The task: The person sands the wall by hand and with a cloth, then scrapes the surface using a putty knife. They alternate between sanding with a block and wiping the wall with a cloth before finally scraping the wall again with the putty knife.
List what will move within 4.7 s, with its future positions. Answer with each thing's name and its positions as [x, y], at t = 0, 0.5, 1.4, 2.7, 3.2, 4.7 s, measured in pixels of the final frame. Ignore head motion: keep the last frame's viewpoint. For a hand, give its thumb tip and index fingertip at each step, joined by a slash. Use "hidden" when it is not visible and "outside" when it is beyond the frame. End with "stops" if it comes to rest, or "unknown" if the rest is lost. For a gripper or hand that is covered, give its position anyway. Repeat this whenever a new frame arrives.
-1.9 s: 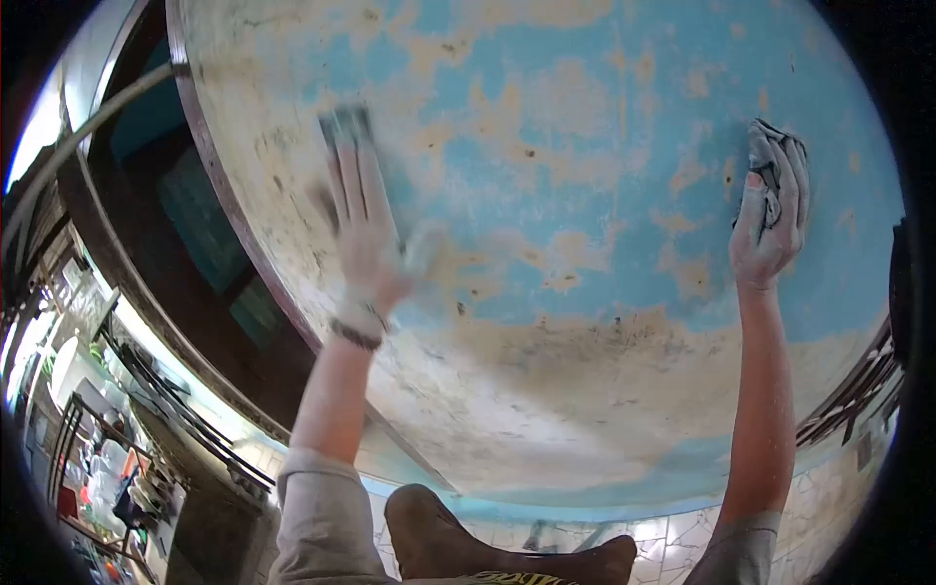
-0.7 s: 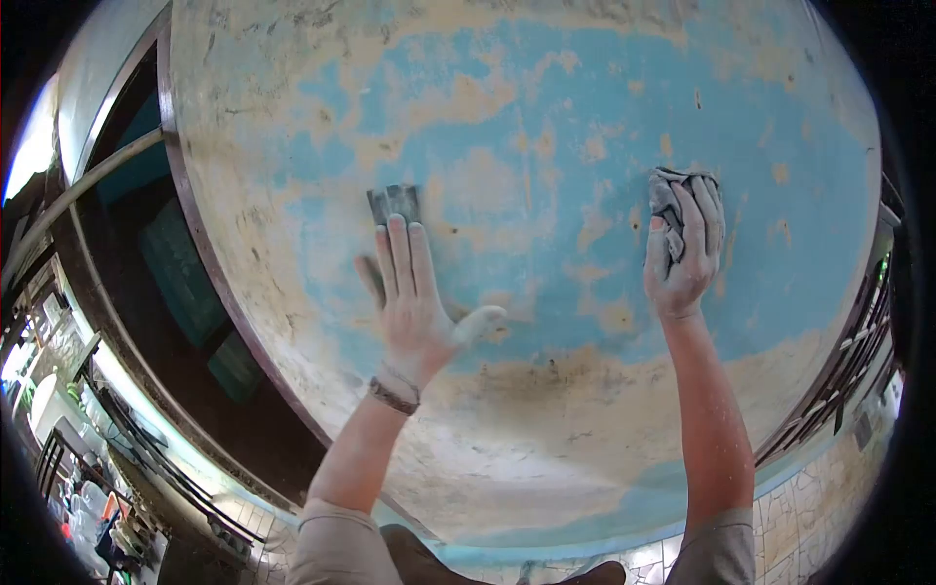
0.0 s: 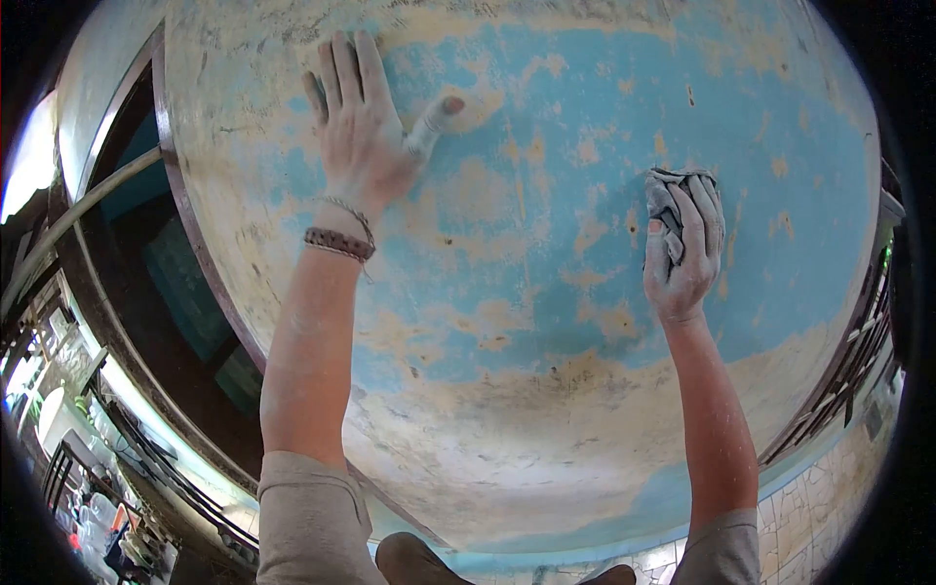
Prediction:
dark gray folded sandpaper: hidden hidden [495, 147] [572, 201] [605, 126] [647, 172]
gray cloth rag: [676, 209] [674, 210] [676, 212] [696, 229] [709, 223] [745, 237]
left hand: [457, 112]/[356, 39] [503, 79]/[398, 1] [592, 175]/[546, 96] [643, 240]/[614, 173] [671, 164]/[635, 91] [702, 215]/[681, 147]
right hand: [661, 217]/[675, 186] [662, 219]/[676, 188] [665, 218]/[679, 189] [687, 240]/[697, 204] [700, 239]/[713, 204] [739, 247]/[752, 214]

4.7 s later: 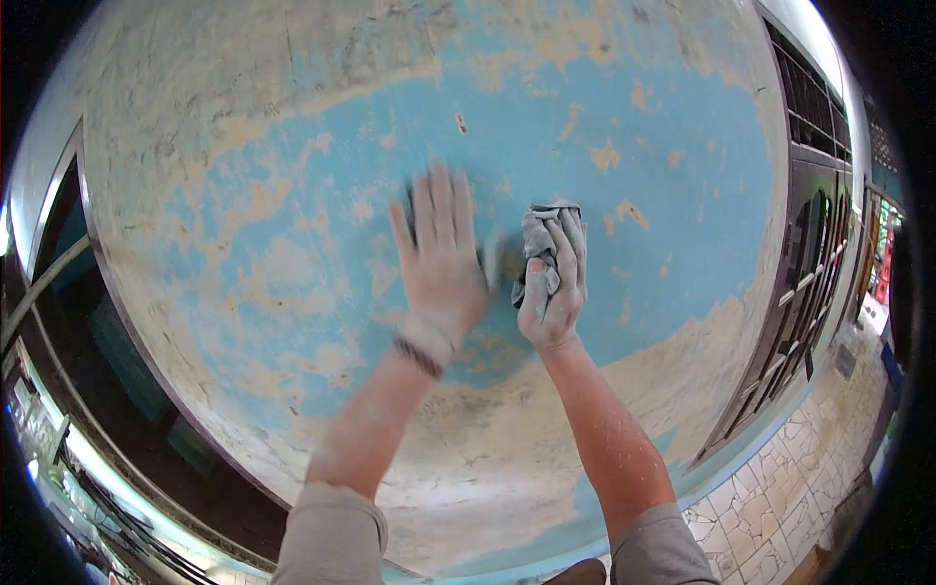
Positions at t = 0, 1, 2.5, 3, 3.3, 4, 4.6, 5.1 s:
dark gray folded sandpaper: [421, 212] [462, 265] [481, 369] [440, 340] [349, 222] [345, 239] [344, 229] [358, 265]
gray cloth rag: [546, 246] [622, 498] [609, 506] [599, 507] [595, 517] [569, 505] [570, 507] [549, 516]
left hand: [497, 236]/[452, 179] [543, 286]/[491, 215] [533, 403]/[510, 350] [506, 368]/[466, 313] [442, 232]/[378, 168] [442, 259]/[366, 202] [446, 252]/[363, 183] [455, 290]/[376, 223]
right hand: [538, 258]/[552, 220] [647, 484]/[633, 484] [632, 491]/[614, 490] [618, 493]/[603, 490] [614, 503]/[599, 504] [588, 489]/[572, 490] [586, 490]/[571, 490] [565, 499]/[549, 496]

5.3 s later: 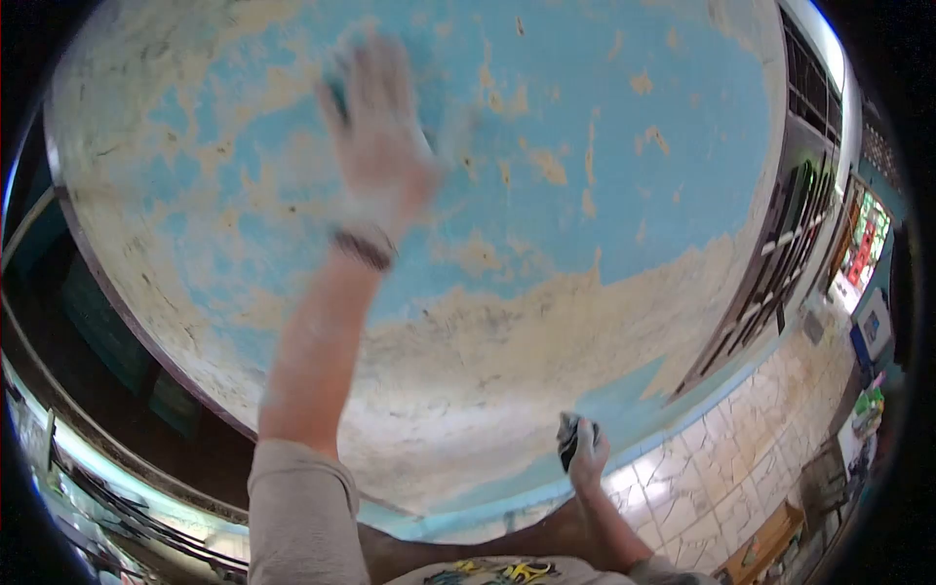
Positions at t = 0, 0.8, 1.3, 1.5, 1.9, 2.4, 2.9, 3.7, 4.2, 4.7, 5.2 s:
dark gray folded sandpaper: [398, 184] [408, 297] [359, 299] [370, 300] [370, 298] [362, 298] [409, 290] [716, 328] [701, 327] [648, 313] [540, 272]
gray cloth rag: [572, 437] [497, 360] [409, 304] [418, 305] [418, 309] [400, 311] [272, 269] [280, 264] [273, 264] [290, 220] [264, 182]
left hand: [469, 113]/[387, 40] [426, 312]/[412, 276] [386, 313]/[392, 289] [390, 315]/[400, 294] [389, 314]/[392, 306] [391, 318]/[390, 298] [299, 268]/[251, 243] [301, 267]/[256, 241] [289, 263]/[244, 241] [304, 224]/[269, 183] [274, 200]/[243, 159]
right hand: [588, 418]/[571, 417] [517, 340]/[504, 325] [421, 299]/[427, 287] [424, 308]/[435, 297] [438, 342]/[435, 320] [424, 333]/[423, 307] [402, 337]/[405, 301] [675, 345]/[676, 326] [674, 343]/[673, 336] [656, 341]/[663, 323] [497, 318]/[536, 275]

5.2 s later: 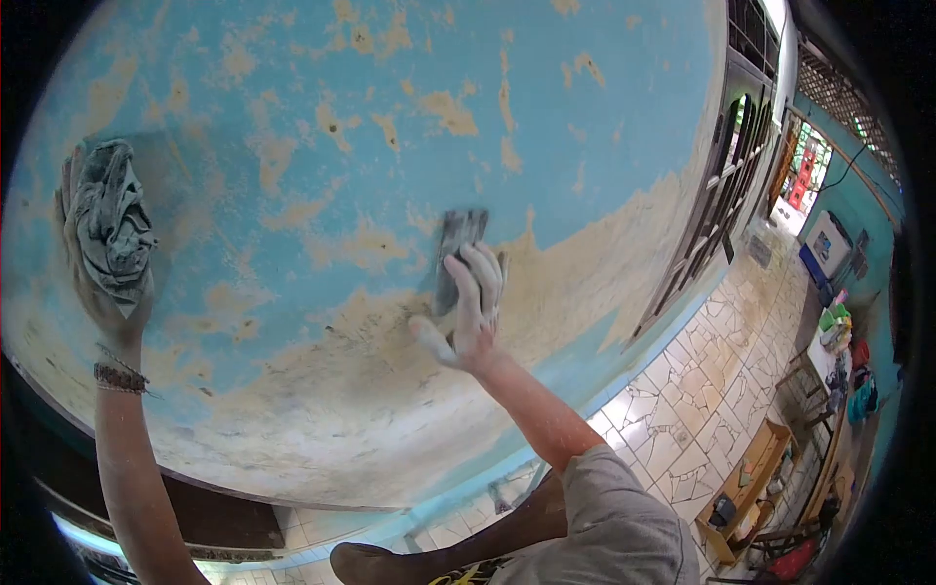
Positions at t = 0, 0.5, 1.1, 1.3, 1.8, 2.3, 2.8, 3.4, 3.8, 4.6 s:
dark gray folded sandpaper: [459, 252] [464, 246] [455, 81] [453, 236] [422, 260] [348, 52] [401, 25] [446, 176] [422, 6] [407, 158]
left hand: [131, 239]/[85, 203] [118, 249]/[78, 218] [117, 247]/[77, 220] [124, 235]/[85, 195] [141, 232]/[81, 195] [147, 223]/[78, 180] [143, 222]/[67, 180] [136, 228]/[84, 191] [137, 225]/[82, 186] [142, 227]/[81, 184]
right hand: [417, 318]/[454, 256] [416, 305]/[456, 235] [378, 181]/[453, 83] [401, 310]/[445, 235] [364, 330]/[410, 245] [274, 178]/[346, 44] [304, 120]/[397, 8] [360, 232]/[435, 134] [327, 78]/outside [333, 224]/[388, 130]

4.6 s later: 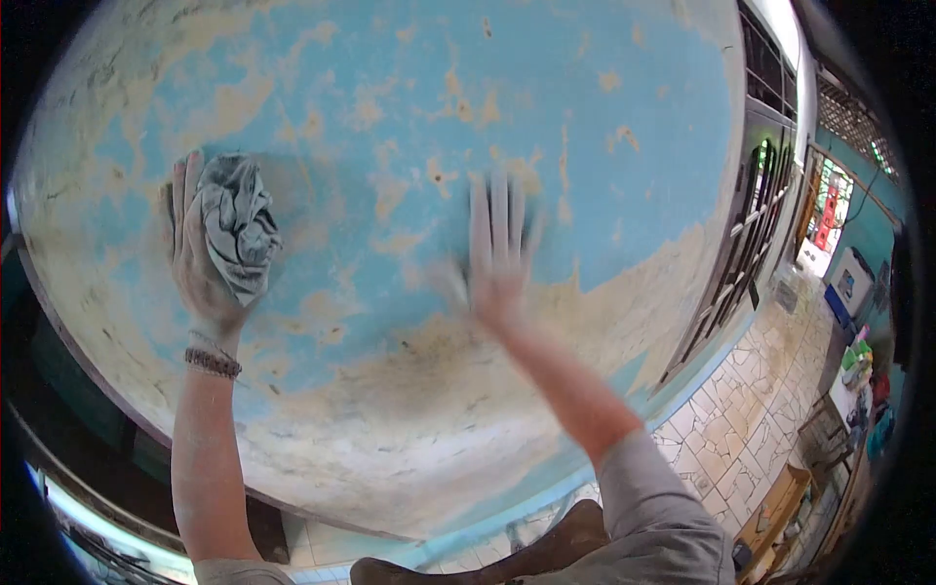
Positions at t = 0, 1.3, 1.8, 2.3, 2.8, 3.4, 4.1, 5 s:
dark gray folded sandpaper: [494, 208] [487, 178] [509, 204] [501, 209] [495, 212] [497, 207] [497, 208] [503, 202]
gray cloth rag: [237, 225] [220, 239] [255, 456] [265, 496] [189, 474] [161, 379] [182, 367] [162, 366]
left hand: [258, 227]/[209, 173] [234, 237]/[190, 196] [255, 466]/[249, 448] [253, 502]/[256, 492] [177, 467]/[160, 465] [149, 386]/[127, 374] [192, 385]/[177, 359] [208, 366]/[157, 359]
right hand: [431, 253]/[480, 184] [439, 206]/[488, 141] [466, 225]/[507, 168] [468, 222]/[506, 167] [467, 225]/[503, 170] [466, 227]/[503, 171] [471, 225]/[502, 172] [475, 225]/[505, 173]

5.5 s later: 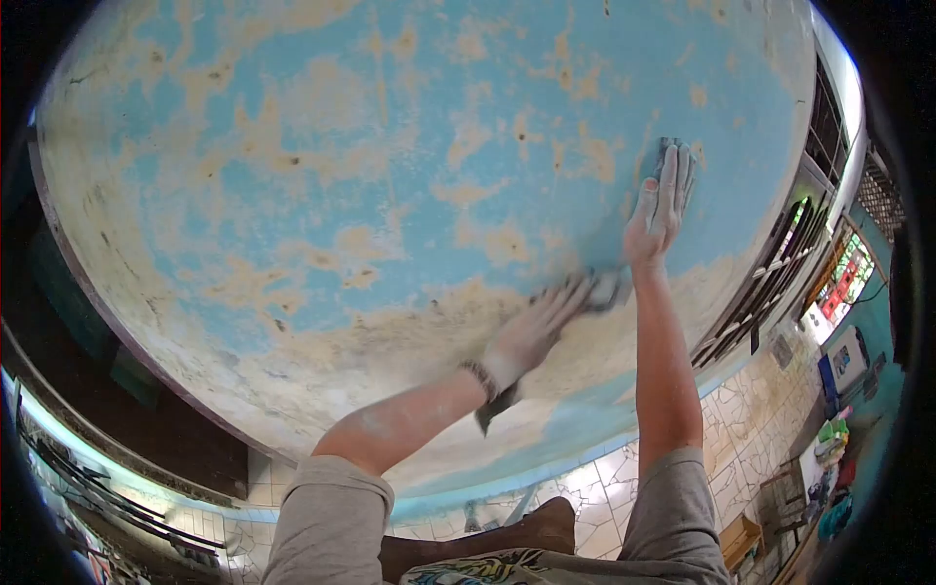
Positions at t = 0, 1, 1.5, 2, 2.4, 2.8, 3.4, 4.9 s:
dark gray folded sandpaper: [670, 167] [676, 170] [692, 202] [692, 225] [696, 232] [607, 263] [630, 193] [606, 178]
gray cloth rag: [579, 304] outside [597, 243] [600, 295] [587, 111] [330, 167] [284, 97] [284, 77]
left hand: [566, 333]/[577, 292] [362, 6]/outside [587, 283]/[601, 215] [590, 318]/[620, 284] [582, 151]/[608, 101] [347, 181]/[343, 117] [309, 5]/outside [346, 16]/outside
right hand: [651, 179]/[671, 145] [658, 185]/[678, 152] [673, 207]/[700, 185] [675, 233]/[700, 220] [683, 246]/[704, 234] [592, 288]/[611, 264] [608, 202]/[631, 179] [547, 185]/[610, 137]

